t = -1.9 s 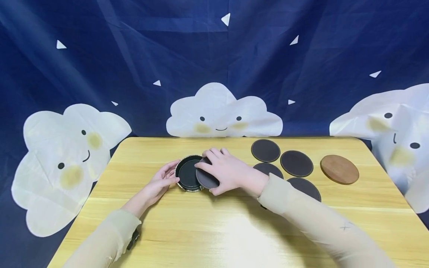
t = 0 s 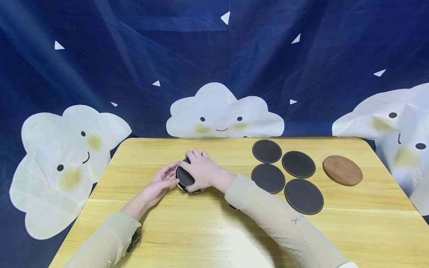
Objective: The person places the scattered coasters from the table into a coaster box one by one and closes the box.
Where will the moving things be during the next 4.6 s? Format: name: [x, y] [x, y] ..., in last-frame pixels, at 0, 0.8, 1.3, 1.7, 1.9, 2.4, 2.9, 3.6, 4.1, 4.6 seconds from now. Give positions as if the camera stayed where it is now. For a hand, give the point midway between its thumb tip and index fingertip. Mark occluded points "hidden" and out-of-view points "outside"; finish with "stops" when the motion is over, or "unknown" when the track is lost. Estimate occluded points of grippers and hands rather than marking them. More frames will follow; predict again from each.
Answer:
right hand: [181, 178] [181, 177] [182, 177] [183, 178] [185, 178] [198, 180] [215, 185] [242, 182] [252, 182] [253, 182]

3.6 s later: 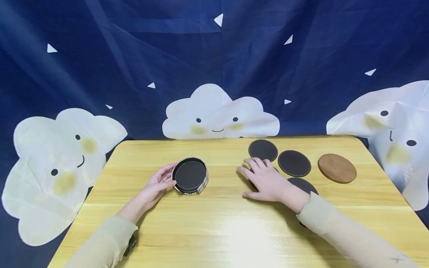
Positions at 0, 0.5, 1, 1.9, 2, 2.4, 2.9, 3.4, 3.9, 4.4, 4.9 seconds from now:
dark round coaster: [265, 177] [265, 177] [265, 178] [264, 179] [263, 179] [263, 178] [258, 177] [244, 172] [226, 168] [207, 167] [194, 169]
right hand: [239, 182] [249, 182] [250, 182] [250, 182] [250, 183] [249, 183] [246, 182] [231, 176] [213, 172] [195, 172] [182, 174]

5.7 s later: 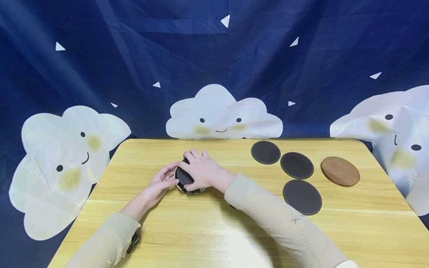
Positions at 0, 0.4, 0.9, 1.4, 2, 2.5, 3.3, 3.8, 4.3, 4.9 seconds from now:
right hand: [179, 177] [178, 179] [179, 179] [179, 180] [188, 174] [203, 163] [229, 157] [244, 155] [252, 154] [252, 152]

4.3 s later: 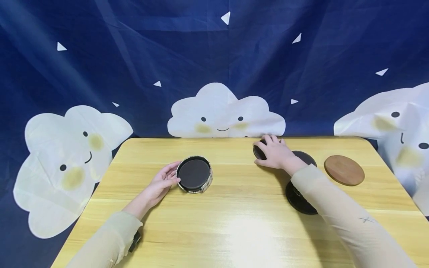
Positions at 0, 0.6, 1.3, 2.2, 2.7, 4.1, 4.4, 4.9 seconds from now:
dark round coaster: [267, 150] [268, 151] [266, 151] [257, 150] [246, 152] [210, 161] [204, 164] [196, 168]
right hand: [254, 153] [254, 151] [253, 152] [245, 152] [234, 154] [198, 166] [192, 170] [184, 174]

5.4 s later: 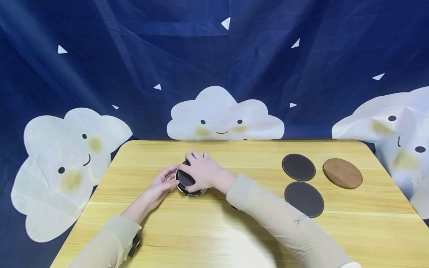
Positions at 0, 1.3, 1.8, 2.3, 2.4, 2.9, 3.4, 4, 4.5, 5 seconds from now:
right hand: [179, 179] [178, 181] [181, 180] [194, 174] [197, 173] [214, 167] [237, 163] [265, 159] [280, 160] [283, 163]

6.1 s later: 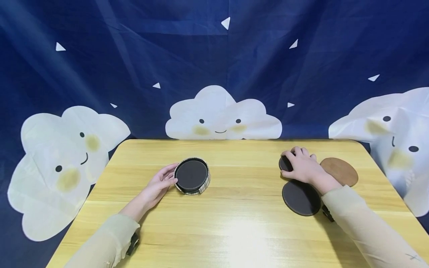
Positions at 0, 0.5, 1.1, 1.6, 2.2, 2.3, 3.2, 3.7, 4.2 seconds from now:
dark round coaster: [295, 165] [281, 158] [249, 158] [228, 160] [211, 166] [207, 167] [191, 173] stops
right hand: [281, 163] [267, 159] [237, 160] [216, 165] [198, 171] [195, 172] [179, 178] stops

